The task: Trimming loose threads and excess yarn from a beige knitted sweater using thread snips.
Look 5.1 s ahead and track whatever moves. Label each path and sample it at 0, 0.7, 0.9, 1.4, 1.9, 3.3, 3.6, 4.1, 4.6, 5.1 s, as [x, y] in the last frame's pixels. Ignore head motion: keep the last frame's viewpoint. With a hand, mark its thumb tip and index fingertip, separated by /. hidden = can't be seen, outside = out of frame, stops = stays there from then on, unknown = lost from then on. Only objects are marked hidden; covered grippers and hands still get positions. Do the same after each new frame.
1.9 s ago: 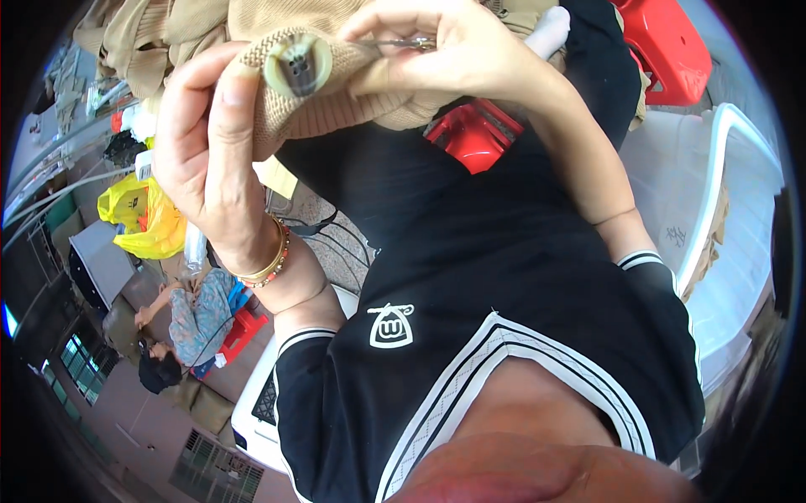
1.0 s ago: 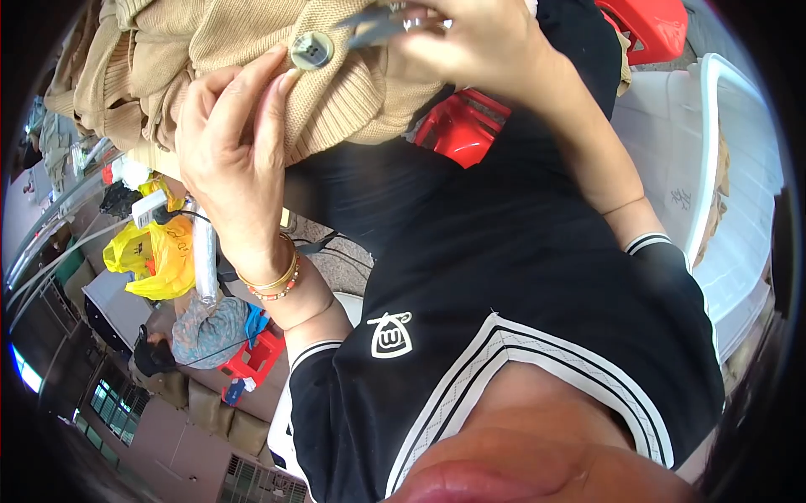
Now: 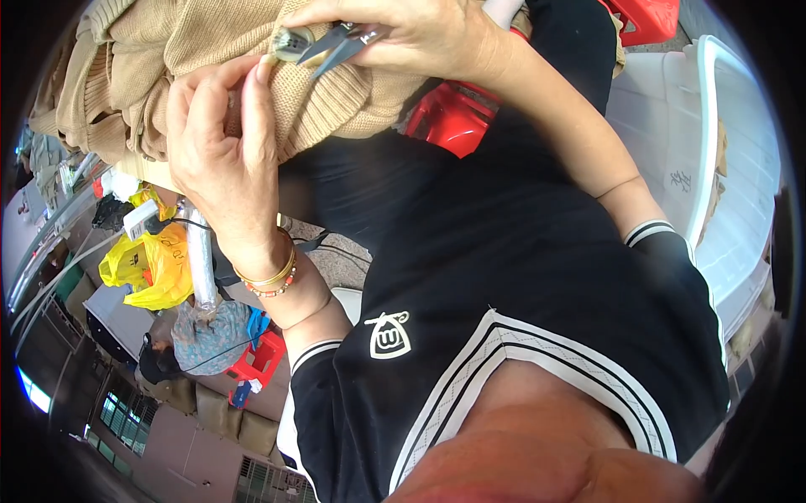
metal thread snips: [353, 39] [314, 36] [313, 33] [316, 2] [317, 45] [302, 30] [289, 28] [275, 36] [283, 32] [281, 79]
beige knitted buttoned sweater: [302, 83] [293, 79] [292, 77] [295, 76] [283, 81] [284, 79] [282, 77] [277, 84] [280, 86] [266, 106]
left hand: [264, 68]/[254, 61] [251, 65]/[245, 61] [245, 61]/[239, 60] [237, 55]/[236, 52] [237, 52]/[233, 48] [235, 54]/[220, 54] [237, 61]/[219, 54] [229, 66]/[211, 59] [201, 77]/[190, 75] [202, 175]/[184, 163]
right hand: [342, 36]/[311, 11] [318, 18]/[303, 5] [323, 13]/[306, 7] [323, 17]/outside [343, 45]/[311, 6] [328, 31]/[315, 2] [311, 44]/[297, 11] [302, 46]/[278, 19] [306, 39]/[289, 15] [318, 14]/outside

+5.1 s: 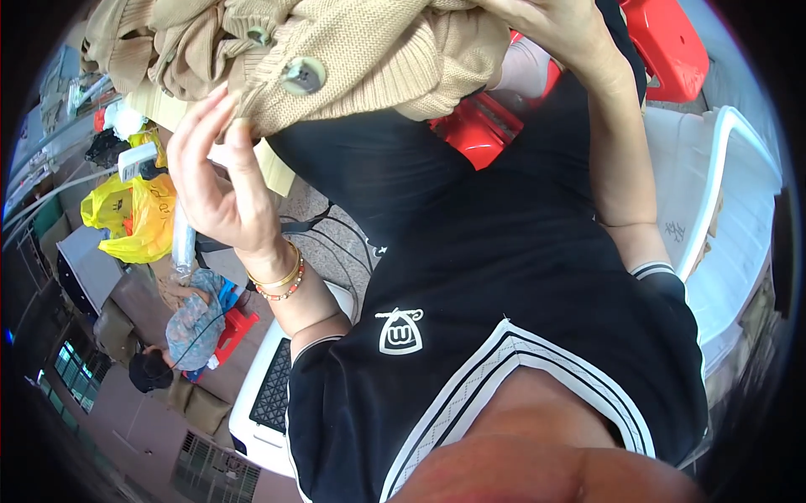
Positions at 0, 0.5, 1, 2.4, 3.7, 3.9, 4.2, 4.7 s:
metal thread snips: [403, 32] [381, 78] [350, 48] [330, 31] [317, 31] [314, 41] [318, 38] hidden
beige knitted buttoned sweater: [359, 57] [329, 72] [339, 75] [335, 69] [340, 69] [338, 77] [348, 70] [325, 72]
left hand: [245, 114]/[229, 93] [283, 98]/[268, 81] [273, 85]/[268, 77] [235, 54]/[234, 48] [248, 45]/[238, 42] [250, 49]/[240, 45] [247, 49]/[244, 43] [194, 130]/[202, 101]
right hand: outside [381, 96]/[341, 42] [345, 57]/[304, 24] [364, 33]/outside [352, 35]/[350, 9] [351, 42]/[340, 14] [352, 45]/[314, 21] [372, 24]/outside

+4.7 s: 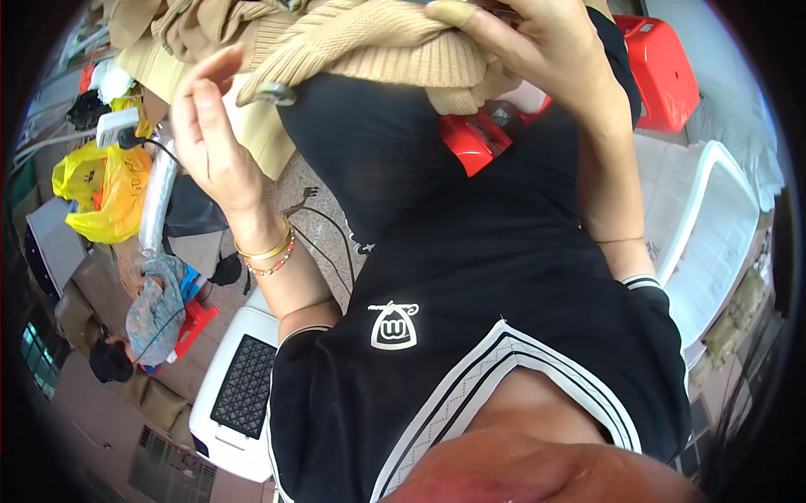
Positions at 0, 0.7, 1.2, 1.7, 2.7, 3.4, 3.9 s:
metal thread snips: hidden hidden hidden [390, 71] [395, 13] [368, 7] [352, 14]
beige knitted buttoned sweater: [371, 45] [394, 40] [404, 42] [366, 48] [388, 35] [364, 32] [352, 41]
left hand: [201, 84]/[213, 56] [269, 85]/[274, 64] [308, 86]/[289, 55] [308, 83]/[298, 50] [303, 26]/[293, 21] [285, 24]/[275, 17] [278, 26]/[263, 21]
right hand: [444, 9]/outside outside outside [390, 47]/[357, 17] [371, 34]/outside [407, 15]/outside [396, 19]/[408, 1]

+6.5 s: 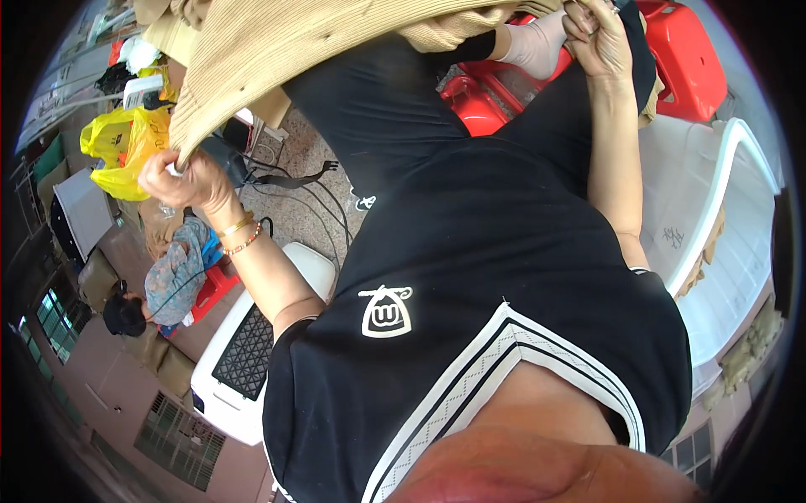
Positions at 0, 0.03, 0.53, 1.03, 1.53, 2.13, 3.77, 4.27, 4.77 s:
metal thread snips: [613, 6] [611, 4] [531, 6] [396, 44] [370, 40] outside [676, 92] [623, 65] [623, 62]
beige knitted buttoned sweater: [315, 31] [308, 34] [354, 28] [335, 30] [317, 29] hidden hidden hidden hidden
left hand: [184, 127]/[173, 154] [185, 127]/[174, 153] [236, 124]/[220, 117] [325, 59]/[316, 35] [324, 61]/[306, 38] [272, 3]/outside unknown
right hand: outside outside outside [408, 44]/[390, 7] [394, 32]/[376, 9] unknown

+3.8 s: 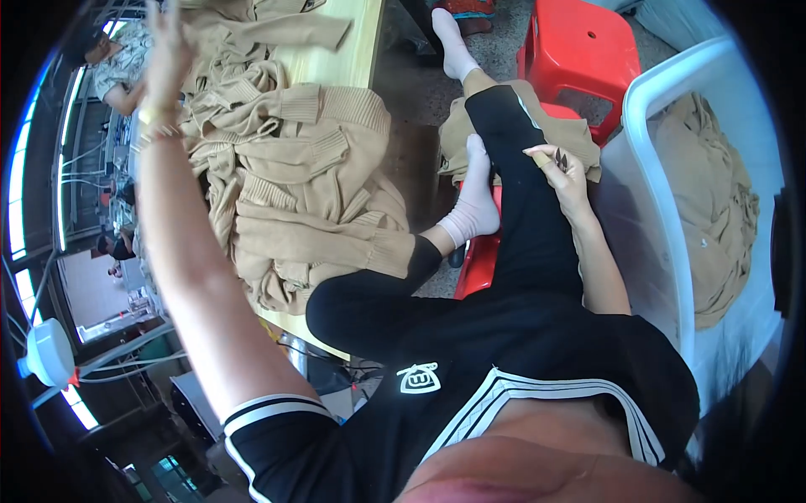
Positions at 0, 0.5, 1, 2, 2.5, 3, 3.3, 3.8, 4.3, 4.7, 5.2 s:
metal thread snips: [559, 160] [510, 190] [510, 186] [514, 167] [386, 217] [369, 247] [360, 263] [252, 266] [310, 185] [263, 274] [285, 333]
beige knitted buttoned sweater: [290, 145] [273, 167] [271, 207] [190, 321] [299, 318] [303, 339] [305, 306] [285, 339] [255, 342] [327, 297] [305, 359]
left hand: [120, 72]/[100, 34] [226, 147]/[218, 117] [265, 217]/[251, 186] [165, 358]/[153, 340] [286, 430]/[276, 417] [271, 366]/[247, 358] [355, 351]/[332, 341] [249, 342]/[233, 336] [205, 355]/[193, 327] [430, 417]/[441, 400] [229, 293]/[198, 279]
right hand: [520, 160]/[509, 157] [510, 181]/[505, 170] [515, 180]/[500, 167] [500, 166]/[497, 157] [368, 230]/[350, 220] [338, 274]/[299, 244] [357, 267]/[343, 254] [263, 299]/[253, 288] [283, 223]/[278, 210] [256, 297]/[227, 272] [272, 359]/[248, 346]

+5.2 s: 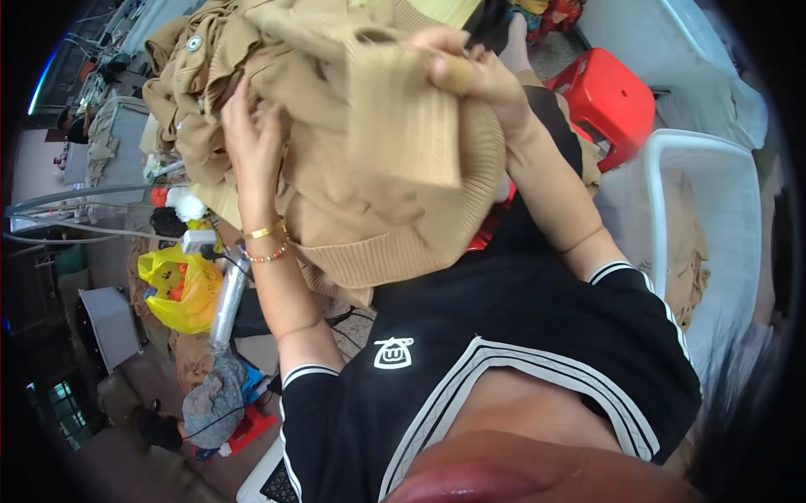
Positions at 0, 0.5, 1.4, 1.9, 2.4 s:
metal thread snips: [471, 53] [520, 121] [456, 53] [454, 53] [539, 144]
beige knitted buttoned sweater: [371, 157] [384, 154] [361, 159] [359, 167] [365, 199]
left hand: [276, 108]/[255, 80] [284, 109]/[282, 78] [281, 132]/[279, 120] [247, 155]/[239, 135] [267, 236]/[264, 221]
right hand: [413, 79]/[376, 71] [498, 136]/[484, 141] [426, 62]/[425, 54] [442, 62]/[449, 46] [526, 142]/[521, 126]

